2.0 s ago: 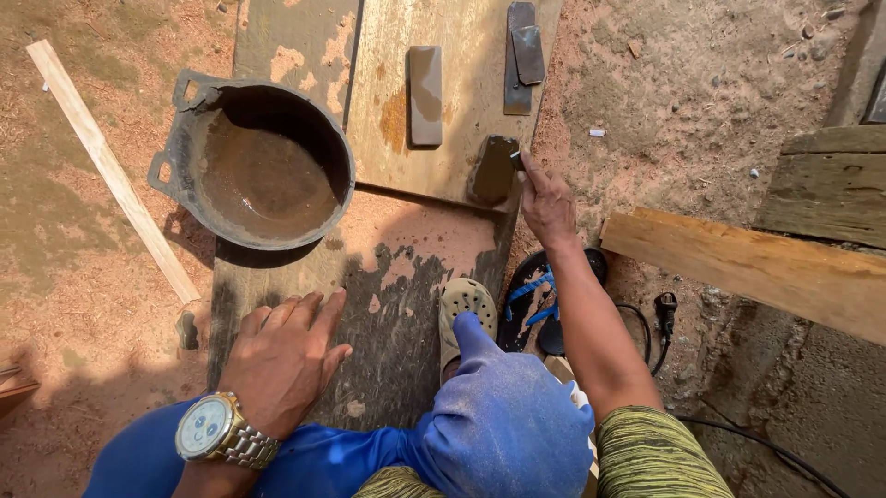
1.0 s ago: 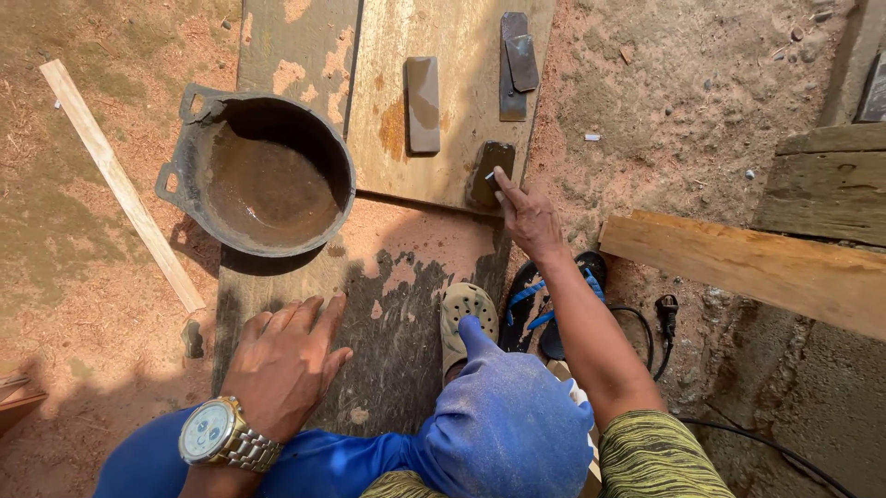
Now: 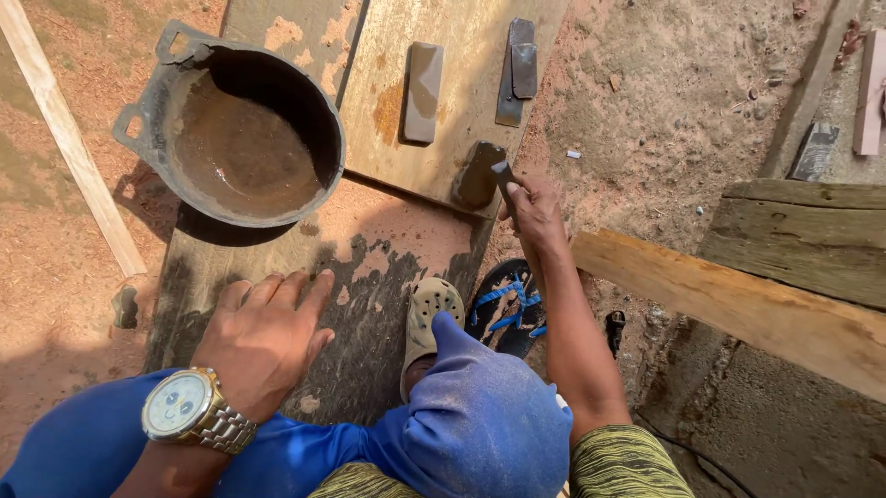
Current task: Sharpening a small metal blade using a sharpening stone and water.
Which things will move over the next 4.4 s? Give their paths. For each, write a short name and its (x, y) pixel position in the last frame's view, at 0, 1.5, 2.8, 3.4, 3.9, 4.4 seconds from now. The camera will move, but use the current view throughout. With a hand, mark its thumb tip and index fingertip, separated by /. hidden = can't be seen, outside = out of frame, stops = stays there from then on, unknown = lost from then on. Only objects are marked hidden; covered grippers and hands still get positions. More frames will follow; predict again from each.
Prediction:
small metal blade: (505, 181) (510, 163) (491, 180) (509, 166) (496, 175) (508, 175)
right hand: (514, 184)/(510, 165) (496, 179)/(498, 167) (495, 181)/(497, 167) (498, 178)/(501, 166) (498, 183)/(499, 174) (513, 184)/(515, 165)

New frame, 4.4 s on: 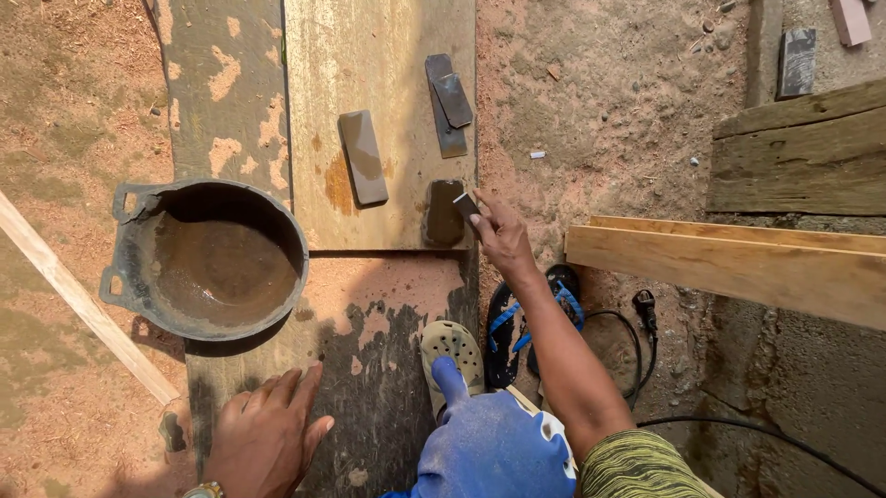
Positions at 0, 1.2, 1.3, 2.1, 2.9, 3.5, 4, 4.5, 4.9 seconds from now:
small metal blade: (468, 209) (458, 202) (449, 223) (449, 272) (429, 283) (427, 284) (423, 287) (421, 289) (432, 274)
left hand: (327, 420)/(314, 361) (329, 417)/(317, 356) (330, 415)/(318, 354) (441, 269)/(433, 217) (400, 269)/(420, 223) (402, 271)/(422, 226) (400, 273)/(423, 228) (399, 273)/(422, 229) (422, 259)/(424, 240)
right hand: (475, 217)/(472, 197) (473, 211)/(462, 189) (470, 214)/(458, 192) (453, 277)/(439, 282) (442, 290)/(425, 289) (440, 293)/(426, 290) (437, 295)/(423, 291) (435, 297)/(419, 288) (436, 280)/(424, 275)

